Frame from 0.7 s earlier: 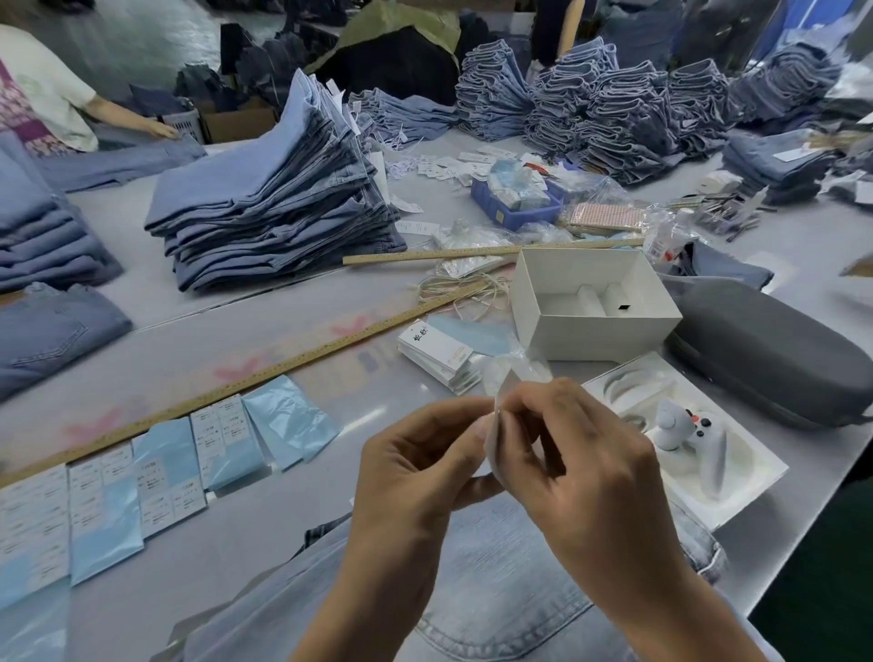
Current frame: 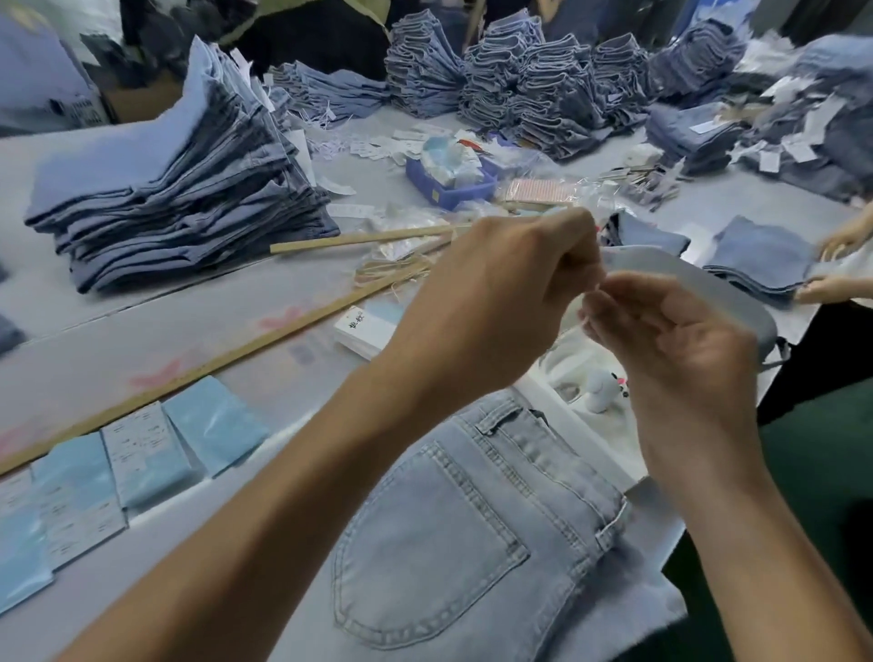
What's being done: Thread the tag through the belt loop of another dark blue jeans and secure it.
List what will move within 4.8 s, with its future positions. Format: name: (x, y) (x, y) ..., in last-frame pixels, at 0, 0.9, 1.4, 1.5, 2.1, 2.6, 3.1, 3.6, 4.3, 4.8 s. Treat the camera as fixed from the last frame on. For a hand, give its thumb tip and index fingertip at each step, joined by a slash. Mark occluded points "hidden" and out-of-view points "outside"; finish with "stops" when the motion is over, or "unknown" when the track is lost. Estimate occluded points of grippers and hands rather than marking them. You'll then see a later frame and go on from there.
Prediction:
white printed hang tag: hidden hidden hidden hidden (485, 317) (450, 469) (464, 481) (459, 485) stops
thin white tag string: hidden (491, 413) (454, 370) (446, 360) (435, 381) (435, 394) (508, 398) (510, 401) (510, 405) (510, 409)
left hand: (580, 261)/(575, 271) (477, 404)/(486, 404) (443, 365)/(448, 372) (399, 335)/(406, 339) (406, 358)/(412, 356) (383, 361)/(398, 358) (495, 369)/(510, 365) (499, 400)/(503, 393) (506, 407)/(496, 387) (505, 408)/(499, 385)
right hand: (589, 296)/(599, 284) (504, 419)/(512, 435) (528, 387)/(519, 378) (576, 364)/(570, 348) (516, 386)/(536, 310) (518, 409)/(516, 390) (523, 405)/(509, 394) (526, 409)/(522, 392) stops

